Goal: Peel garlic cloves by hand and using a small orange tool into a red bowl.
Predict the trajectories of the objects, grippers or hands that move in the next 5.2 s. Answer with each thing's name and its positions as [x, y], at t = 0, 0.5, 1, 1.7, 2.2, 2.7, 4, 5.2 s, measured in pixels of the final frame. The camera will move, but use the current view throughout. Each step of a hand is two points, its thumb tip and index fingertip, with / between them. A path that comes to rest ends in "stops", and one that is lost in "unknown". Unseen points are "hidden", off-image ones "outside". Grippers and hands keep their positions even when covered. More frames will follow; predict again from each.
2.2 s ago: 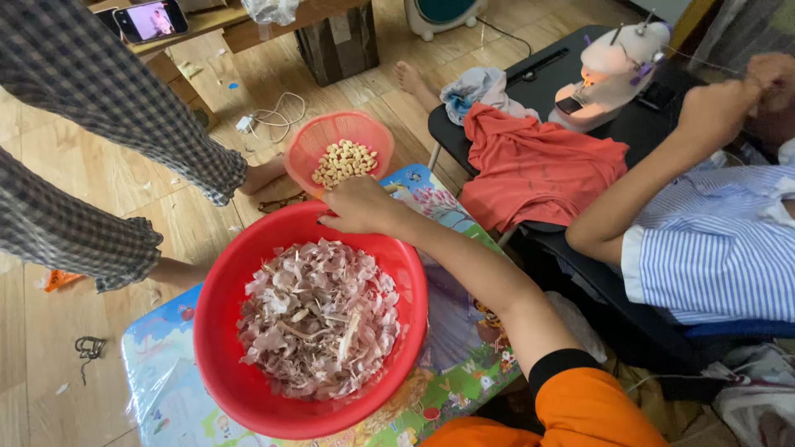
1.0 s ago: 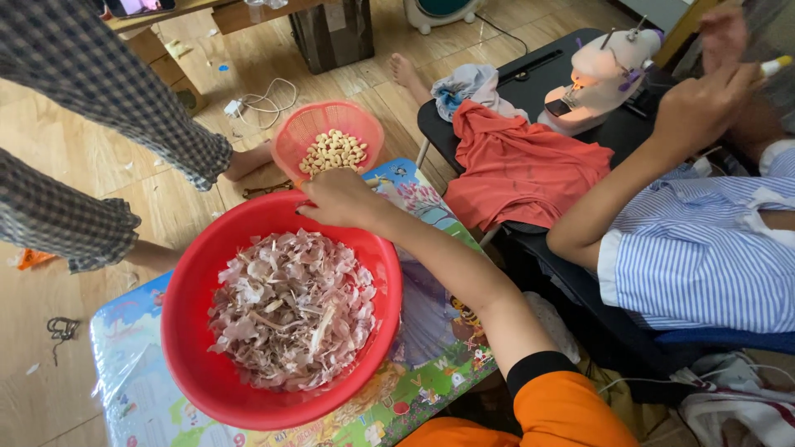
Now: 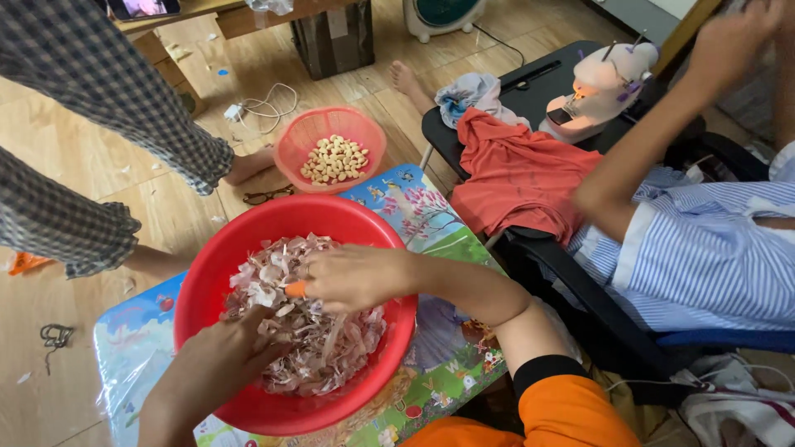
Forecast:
garlic bulb with stem: hidden hidden hidden [254, 315] hidden hidden [297, 395] [267, 264]
left hand: [286, 345]/[271, 332] [282, 355]/[265, 319] [283, 360]/[268, 327] [286, 329]/[268, 260] [290, 330]/[280, 304] [301, 366]/[270, 270] [303, 406]/[313, 286] [289, 273]/[272, 233]
right hand: [325, 308]/[309, 292] [390, 292]/[368, 253] [357, 275]/[349, 245] [286, 316]/[254, 309] [286, 324]/[287, 302] [281, 371]/[301, 344] [308, 387]/[334, 386] [336, 314]/[337, 307]

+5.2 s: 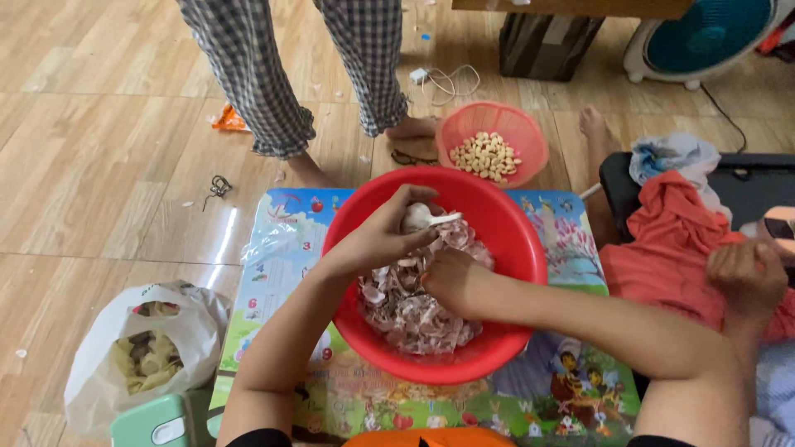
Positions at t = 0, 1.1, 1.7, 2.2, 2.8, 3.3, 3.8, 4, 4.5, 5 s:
garlic bulb with stem: [419, 219] [417, 244] [409, 233] [410, 234] [414, 234] stops
small wooden-handled knife: hidden [451, 231] [452, 231] [446, 246] hidden hidden hidden hidden hidden [443, 252]
left hand: [433, 236]/[435, 196] [415, 216]/[426, 227] [431, 256]/[430, 222] [429, 255]/[434, 213] [418, 252]/[437, 216] [427, 255]/[442, 221] stops
right hand: [432, 291]/[435, 286] [456, 237]/[439, 206] [456, 233]/[444, 225] [451, 250]/[447, 239] [440, 252]/[432, 247] [444, 250]/[434, 245] [443, 255]/[437, 255] [444, 251]/[439, 254] [440, 254]/[437, 258] [448, 255]/[443, 252]

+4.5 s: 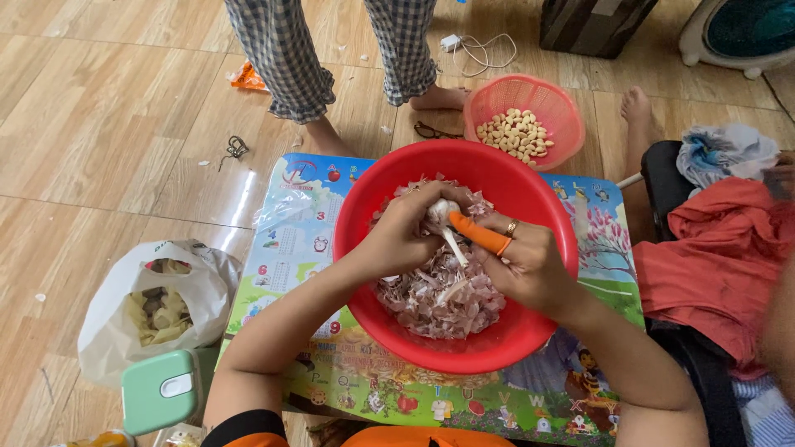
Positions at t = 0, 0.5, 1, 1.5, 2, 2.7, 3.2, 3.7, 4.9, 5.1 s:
small wooden-handled knife: hidden [472, 232] [471, 235] [469, 239] [474, 238] [488, 230] [496, 226] [467, 234] hidden hidden
left hand: [445, 233]/[472, 201] [448, 237]/[476, 200] [449, 243]/[471, 204] [440, 235]/[474, 200] [441, 242]/[473, 205] [433, 245]/[471, 210] [440, 241]/[466, 182] [429, 238]/[462, 190] [429, 243]/[459, 197] [433, 249]/[466, 196]
right hand: [470, 234]/[465, 238] [477, 236]/[472, 232] [476, 231]/[465, 227] [472, 238]/[461, 229] [477, 237]/[472, 234] [485, 222]/[479, 232] [495, 231]/[486, 212] [468, 232]/[461, 228] [474, 225]/[468, 231] [483, 216]/[475, 231]

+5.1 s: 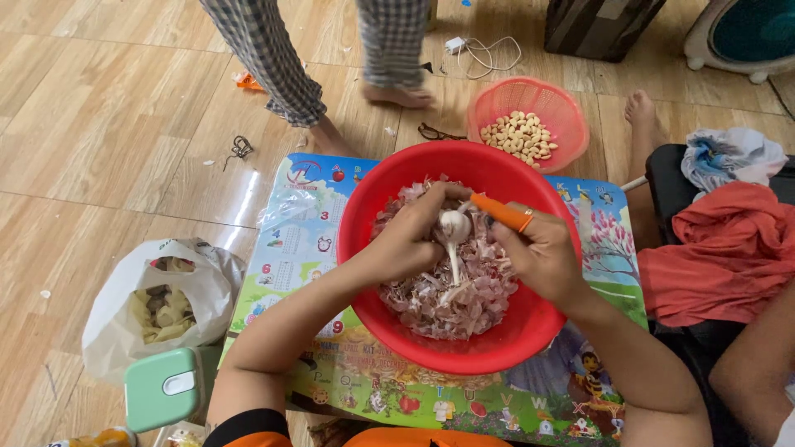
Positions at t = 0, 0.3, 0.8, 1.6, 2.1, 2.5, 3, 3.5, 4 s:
garlic bulb with stem: [453, 226] [446, 216] stops
small wooden-handled knife: hidden [503, 214] [492, 236] [495, 237] [493, 237] [492, 237] hidden hidden hidden
left hand: [438, 249]/[471, 197] [448, 247]/[470, 193] [452, 236]/[473, 190] [449, 235]/[472, 190] [458, 239]/[476, 194] [454, 234]/[474, 188] [460, 234]/[476, 189] [453, 235]/[472, 191] [452, 234]/[476, 194]
right hand: [489, 217]/[480, 231] [503, 217]/[491, 219] [476, 234]/[469, 225] [475, 240]/[468, 236] [486, 224]/[476, 227] [486, 234]/[475, 228] [475, 232]/[466, 218] [474, 236]/[463, 216] [476, 238]/[467, 220]

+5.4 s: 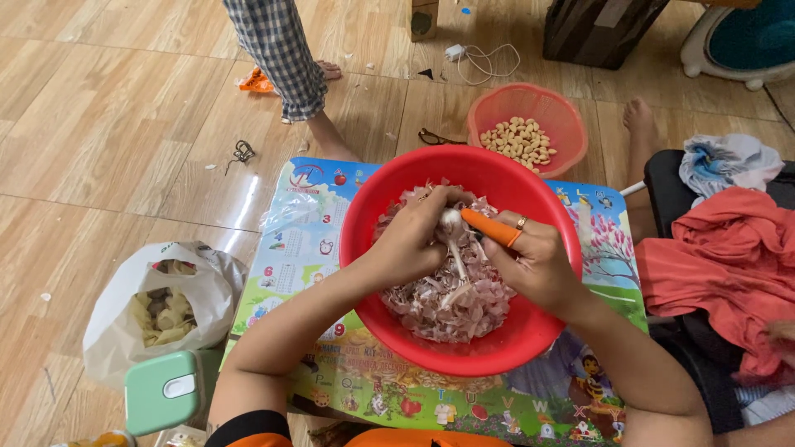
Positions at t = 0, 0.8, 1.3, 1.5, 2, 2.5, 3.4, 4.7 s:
garlic bulb with stem: [450, 223] [444, 214] [436, 205] [436, 207] [440, 206] [439, 209] [441, 208] [455, 209]
small wooden-handled knife: hidden [500, 237] [477, 239] [473, 241] [472, 244] [477, 246] [477, 245] [503, 239]
left hand: [436, 243]/[474, 193] [445, 245]/[464, 190] [447, 241]/[457, 188] [449, 243]/[457, 193] [453, 243]/[462, 193] [451, 244]/[461, 197] [455, 242]/[464, 198] [464, 234]/[471, 183]
right hand: [479, 231]/[470, 233] [479, 236]/[480, 221] [468, 242]/[478, 236] [467, 243]/[476, 236] [466, 243]/[474, 238] [465, 243]/[471, 237] [466, 243]/[472, 235] [482, 237]/[487, 198]

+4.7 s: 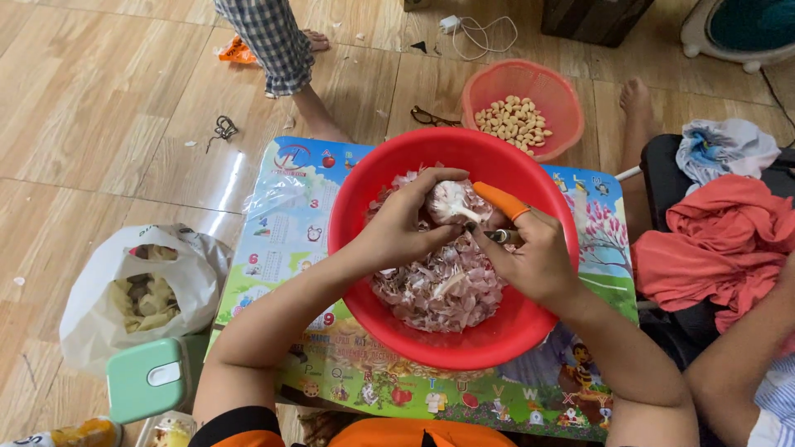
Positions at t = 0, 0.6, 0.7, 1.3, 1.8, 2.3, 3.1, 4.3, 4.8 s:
garlic bulb with stem: [450, 202] [447, 201] [446, 208] [446, 220] [448, 225] [447, 227] [447, 227] [453, 229] [450, 223]
small wooden-handled knife: [499, 235] [485, 217] [482, 218] [497, 229] [493, 226] [502, 220] [491, 210] [494, 221] [494, 226]
left hand: [459, 229]/[467, 175] [463, 224]/[467, 168] [466, 228]/[468, 182] [451, 244]/[438, 211] [448, 251]/[432, 216] [450, 254]/[429, 216] [453, 253]/[430, 212] [454, 257]/[440, 220] [448, 247]/[435, 213]
right hand: [477, 232]/[483, 191] [483, 228]/[477, 182] [486, 229]/[478, 187] [474, 225]/[477, 212] [476, 228]/[476, 218] [490, 220]/[489, 216] [495, 210]/[485, 210] [482, 223]/[486, 215] [473, 226]/[477, 215]

